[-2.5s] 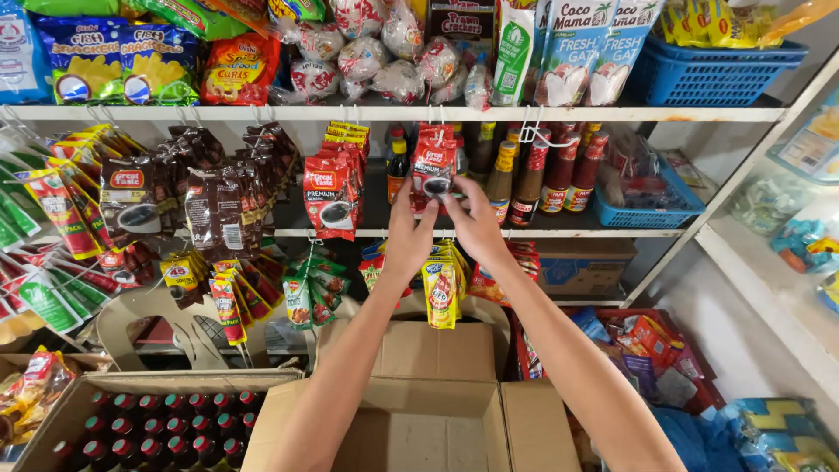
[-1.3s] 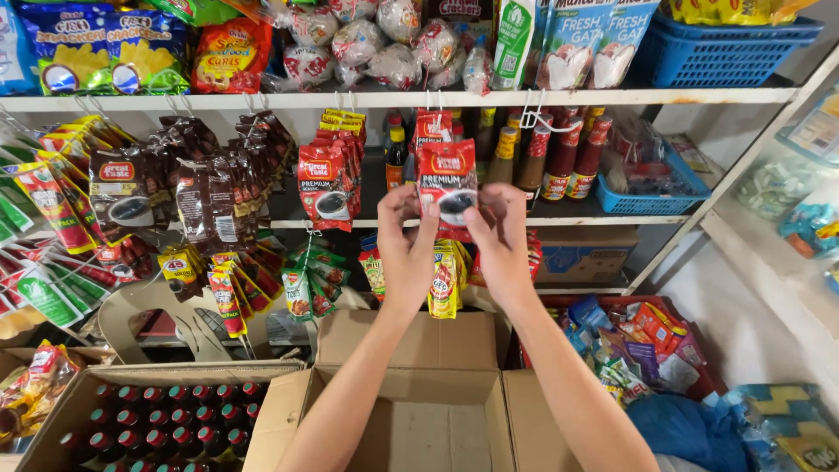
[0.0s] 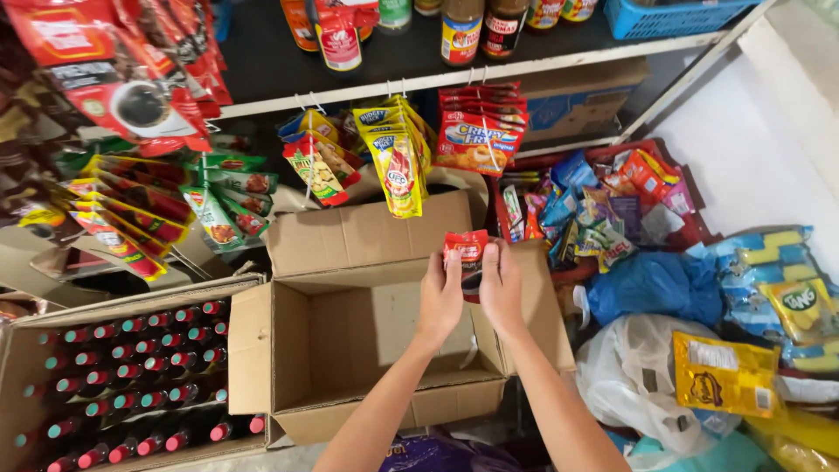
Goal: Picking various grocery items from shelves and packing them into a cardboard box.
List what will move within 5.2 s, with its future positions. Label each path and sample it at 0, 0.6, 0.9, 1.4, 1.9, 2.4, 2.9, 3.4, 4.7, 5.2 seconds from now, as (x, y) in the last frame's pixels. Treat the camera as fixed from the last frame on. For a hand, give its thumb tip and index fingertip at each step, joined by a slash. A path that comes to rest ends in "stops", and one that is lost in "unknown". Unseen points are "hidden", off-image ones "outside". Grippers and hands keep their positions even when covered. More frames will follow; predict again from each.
red Great Taste coffee sachet: (467, 262) (442, 293) (442, 305) (441, 323) (442, 310) (441, 301) (441, 297) (443, 300) hidden (451, 330)
left hand: (452, 253)/(457, 258) (421, 277)/(436, 279) (422, 287)/(437, 290) (427, 307)/(438, 312) (434, 309)/(433, 307) (435, 312)/(429, 298) (437, 319)/(435, 298) (438, 321)/(436, 300) (420, 281)/(421, 268) (373, 209)/(376, 191)
right hand: (493, 244)/(479, 243) (480, 275)/(459, 255) (476, 297)/(461, 277) (453, 327)/(451, 327) (452, 317)/(453, 316) (442, 311)/(445, 305) (440, 313)/(448, 298) (437, 325)/(443, 308) (425, 280)/(428, 275) (407, 188)/(413, 171)

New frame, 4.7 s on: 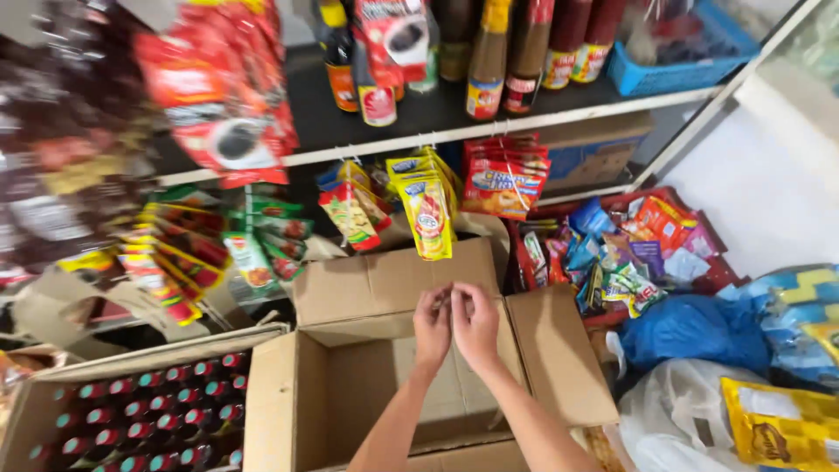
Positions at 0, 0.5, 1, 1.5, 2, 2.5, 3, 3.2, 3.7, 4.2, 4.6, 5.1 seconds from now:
red Great Taste coffee sachet: (396, 31) (396, 31) (396, 31) (384, 2) (387, 5) (402, 35) (420, 19) (429, 60) (461, 192) (482, 251) (483, 319) (476, 346)
left hand: (448, 300)/(449, 286) (404, 200)/(407, 179) (382, 60)/(363, 11) (379, 42)/outside (383, 53)/outside (392, 55)/(360, 1) (408, 40)/outside (409, 49)/(376, 28) (428, 165)/(436, 169) (456, 226)/(465, 233) (455, 295)/(480, 299) (465, 344)/(464, 346)
right hand: (455, 293)/(457, 287) (437, 175)/(442, 159) (427, 61)/(450, 20) (416, 43)/(432, 9) (421, 53)/(428, 20) (432, 49)/(429, 30) (455, 26)/(456, 7) (463, 45)/(456, 35) (495, 156)/(474, 171) (514, 226)/(493, 239) (507, 301)/(492, 292) (486, 334)/(482, 335)

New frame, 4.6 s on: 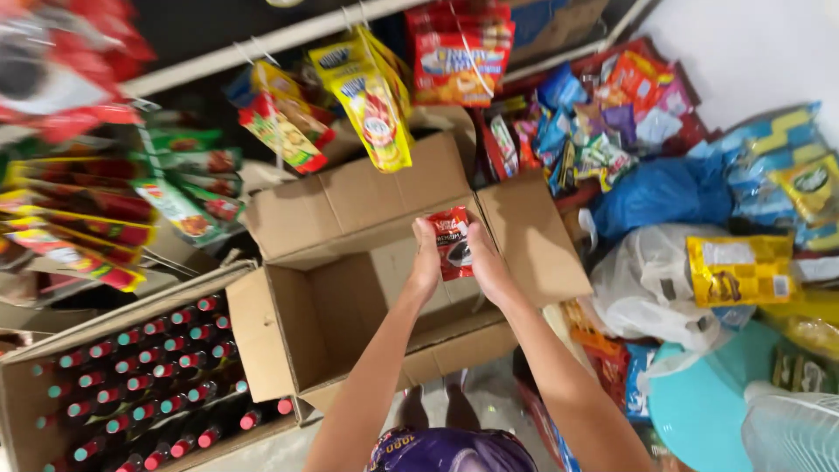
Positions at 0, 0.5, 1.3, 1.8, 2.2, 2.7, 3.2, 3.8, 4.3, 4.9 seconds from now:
red Great Taste coffee sachet: (452, 244) (447, 260) (437, 258) (432, 251) (427, 248) (423, 249) (426, 249) (427, 251) (427, 249) (418, 258)
left hand: (419, 221)/(448, 218) (436, 259)/(435, 261) (429, 265)/(428, 258) (431, 267)/(428, 250) (428, 277)/(436, 250) (432, 271)/(434, 248) (432, 264)/(429, 242) (431, 272)/(417, 246) (436, 268)/(418, 241) (437, 263)/(419, 242)
right hand: (478, 223)/(461, 211) (457, 247)/(453, 247) (452, 269)/(448, 259) (454, 264)/(450, 249) (448, 266)/(446, 243) (447, 268)/(445, 245) (445, 272)/(447, 244) (447, 272)/(446, 245) (448, 272)/(445, 245) (443, 263)/(438, 249)

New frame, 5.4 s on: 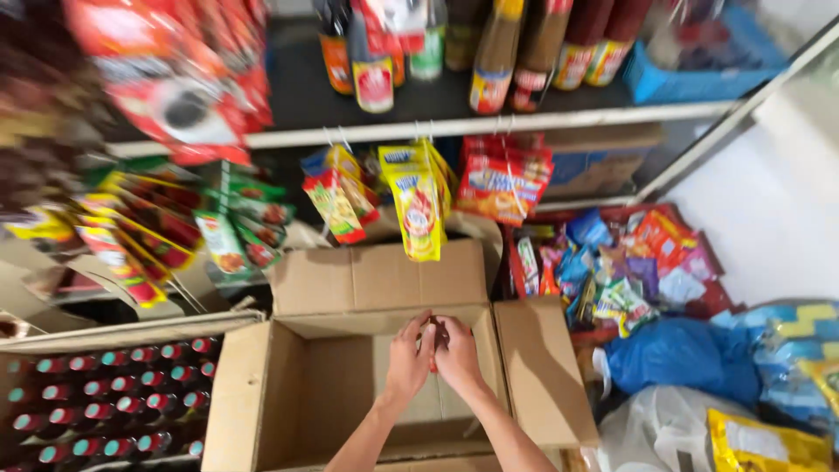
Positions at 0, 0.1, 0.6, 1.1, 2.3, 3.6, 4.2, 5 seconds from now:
red Great Taste coffee sachet: (393, 18) (393, 18) (393, 18) (393, 18) outside outside outside (472, 168)
left hand: (432, 327)/(428, 311) (426, 313)/(424, 297) (394, 208)/(386, 181) outside outside outside outside (445, 170)/(439, 155)
right hand: (439, 333)/(436, 319) (438, 319)/(432, 302) (425, 197)/(424, 185) outside outside outside outside (503, 162)/(521, 107)

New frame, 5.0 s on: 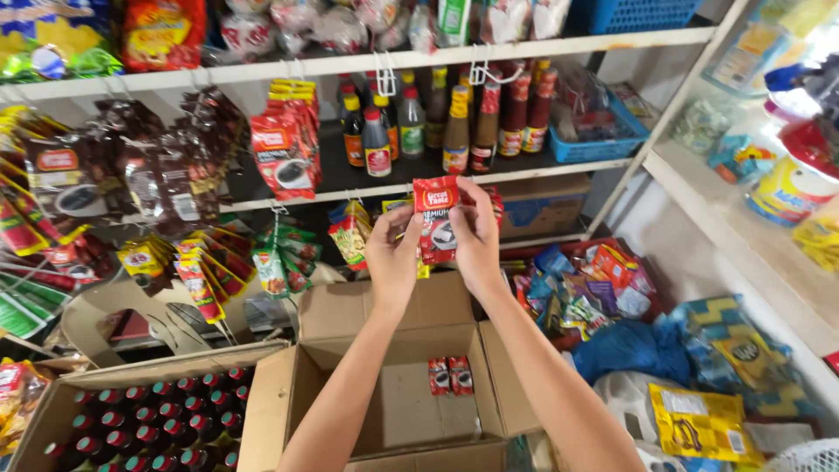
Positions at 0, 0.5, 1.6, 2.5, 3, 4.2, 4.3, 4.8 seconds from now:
red Great Taste coffee sachet: (438, 219) (448, 265) (427, 366) (425, 388) (421, 388) (412, 381) stops
left hand: (417, 218)/(414, 210) (434, 272)/(430, 260) (414, 368)/(413, 363) (420, 397)/(420, 390) (417, 404)/(410, 384) (402, 405)/(412, 375) (404, 411)/(419, 382) (414, 411)/(418, 385)
right hand: (451, 212)/(458, 182) (458, 263)/(467, 238) (440, 369)/(439, 369) (438, 402)/(438, 385) (432, 408)/(430, 388) (438, 409)/(440, 384) stops

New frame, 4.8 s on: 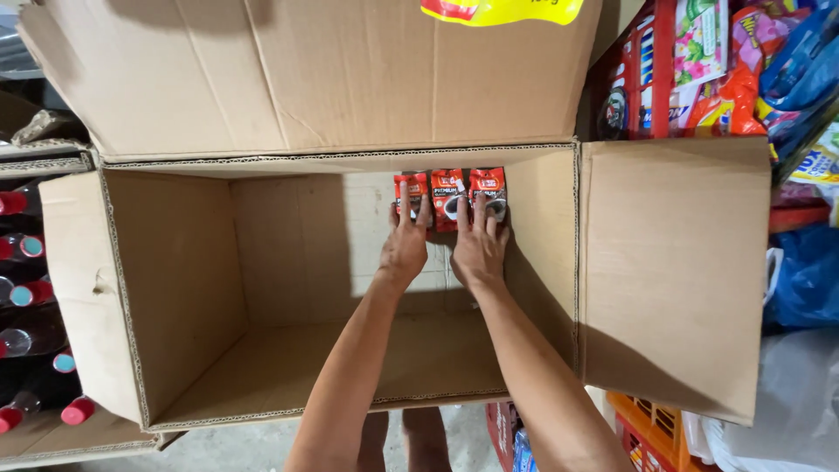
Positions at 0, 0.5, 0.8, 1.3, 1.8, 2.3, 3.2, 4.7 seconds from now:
left hand: (413, 239)/(423, 195) (421, 237)/(424, 183) (427, 237)/(419, 180) (386, 224)/(384, 175) unknown
right hand: (464, 235)/(465, 197) (469, 241)/(466, 199) (473, 258)/(474, 211) (440, 225)/(443, 219) unknown

